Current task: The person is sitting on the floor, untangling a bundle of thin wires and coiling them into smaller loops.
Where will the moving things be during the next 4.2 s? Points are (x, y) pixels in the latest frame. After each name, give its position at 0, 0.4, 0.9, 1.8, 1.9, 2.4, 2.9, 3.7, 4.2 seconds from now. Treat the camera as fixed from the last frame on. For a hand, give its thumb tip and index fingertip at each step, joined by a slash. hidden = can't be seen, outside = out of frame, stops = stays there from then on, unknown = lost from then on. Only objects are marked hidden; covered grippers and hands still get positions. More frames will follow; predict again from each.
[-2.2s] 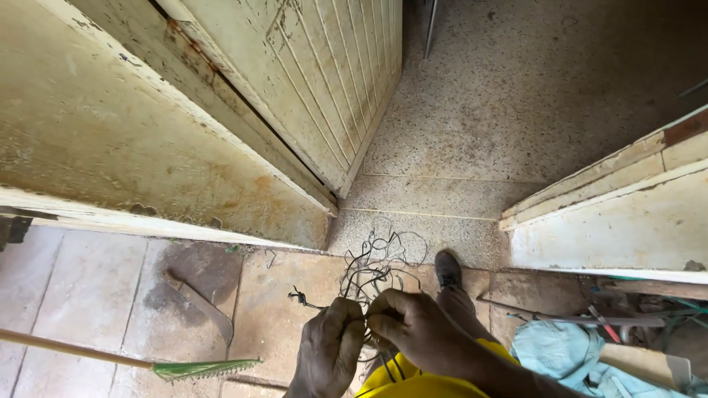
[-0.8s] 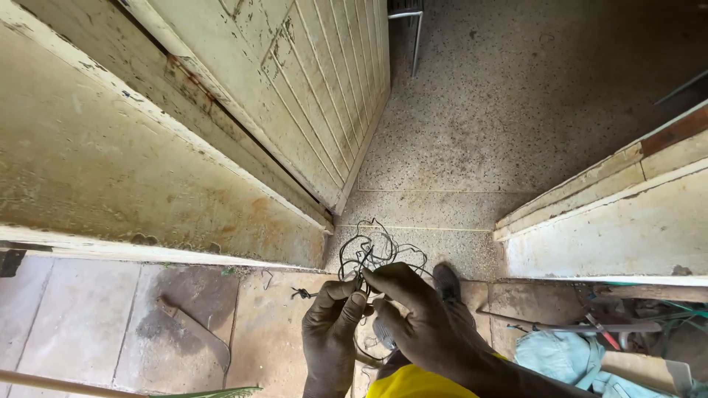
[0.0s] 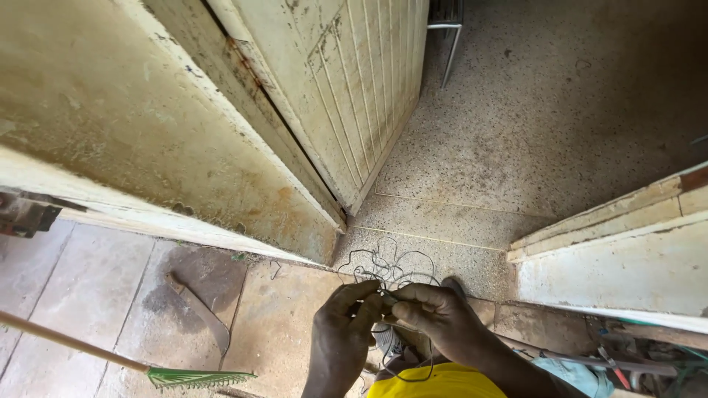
left hand: (380, 299)/(376, 283) (385, 301)/(390, 310) (380, 309)/(382, 314) (374, 305)/(374, 308) (377, 314)/(376, 304) (378, 322)/(375, 324) (370, 325)/(376, 323) (374, 322)/(379, 318) (384, 324)/(384, 309)
right hand: (397, 306)/(390, 309) (413, 302)/(402, 324) (405, 310)/(396, 310) (391, 315)/(400, 324) (394, 315)/(400, 323) (394, 323)/(389, 333) (391, 332)/(397, 333) (391, 324)/(399, 326) (393, 326)/(399, 321)

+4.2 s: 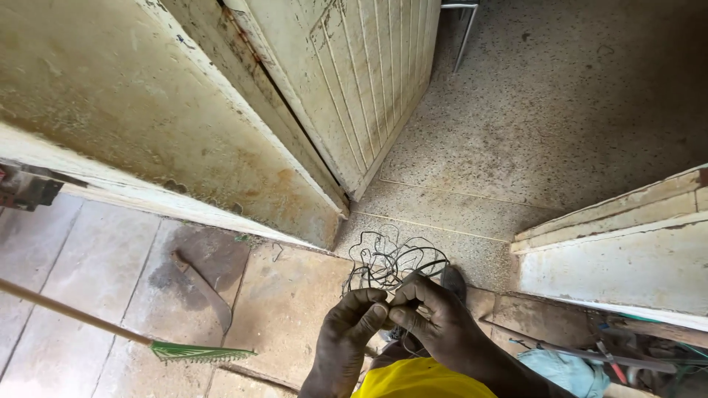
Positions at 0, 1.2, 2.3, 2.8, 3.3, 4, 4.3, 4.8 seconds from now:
tangled bundle of thin black wires: (385, 273) (370, 273) (379, 273) (378, 275) (383, 282) (385, 282) (363, 283) (343, 277)
left hand: (381, 315)/(382, 300) (408, 318)/(385, 266) (399, 312)/(386, 266) (378, 282)/(396, 282) (389, 291)/(382, 250) (366, 281)/(387, 277) (335, 282)/(366, 264) (343, 283)/(354, 282)
right hand: (391, 318)/(397, 313) (415, 295)/(410, 296) (415, 295)/(406, 299) (421, 259)/(419, 250) (410, 274)/(407, 271) (413, 254)/(404, 255) (389, 280)/(388, 276) (378, 304)/(378, 299)

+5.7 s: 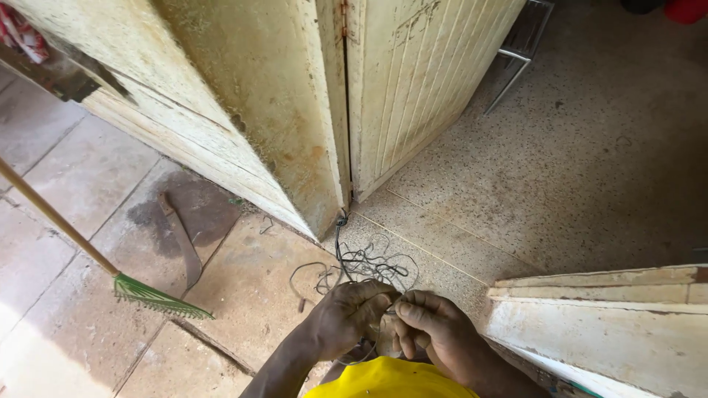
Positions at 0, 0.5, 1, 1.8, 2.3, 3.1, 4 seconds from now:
tangled bundle of thin black wires: (363, 274) (360, 277) (384, 287) (392, 284) (392, 280) (382, 268) (385, 274)
left hand: (386, 299)/(397, 302) (400, 317)/(396, 313) (393, 315)/(394, 330) (395, 298)/(401, 316) (392, 299)/(399, 312) (382, 288)/(383, 297) (383, 303)/(387, 298)
right hand: (404, 310)/(400, 321) (413, 305)/(412, 314) (410, 306)/(408, 301) (419, 301)/(408, 287) (415, 305)/(405, 290) (400, 300)/(401, 284) (393, 310)/(394, 309)

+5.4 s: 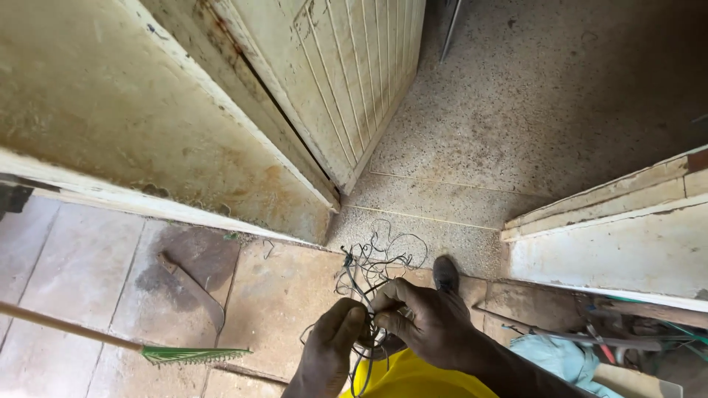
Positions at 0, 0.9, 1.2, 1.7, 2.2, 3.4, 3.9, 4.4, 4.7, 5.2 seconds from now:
tangled bundle of thin black wires: (368, 287) (442, 283) (452, 271) (476, 263) (457, 276) (367, 264) (371, 259) (374, 257) (369, 267) (373, 262)
red-handled pliers: (602, 345) (602, 345) (602, 345) (588, 323) (557, 340) (401, 322) (399, 303) (394, 296) (399, 289) (401, 295)
left hand: (357, 312)/(369, 325) (439, 308)/(438, 316) (458, 301)/(460, 316) (494, 291)/(494, 306) (462, 266)/(464, 285) (353, 242)/(368, 249) (355, 241)/(369, 250) stops
right hand: (378, 318)/(384, 310) (495, 322)/(496, 323) (546, 355)/(552, 341) (575, 333)/(575, 336) (543, 348)/(526, 353) (436, 339)/(408, 338) (427, 318)/(410, 318) (411, 291)/(411, 321) (410, 294)/(422, 305) (409, 304)/(410, 313)

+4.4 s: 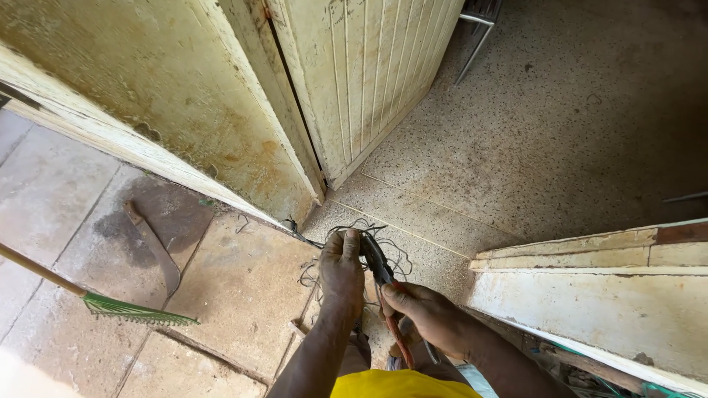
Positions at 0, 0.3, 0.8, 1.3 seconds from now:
left hand: (353, 234)/(364, 247) (357, 235)/(362, 250) (354, 236)/(363, 250) (356, 258)/(363, 250)
right hand: (393, 291)/(387, 318) (391, 295)/(399, 307) (388, 302)/(386, 312) (394, 293)/(397, 322)

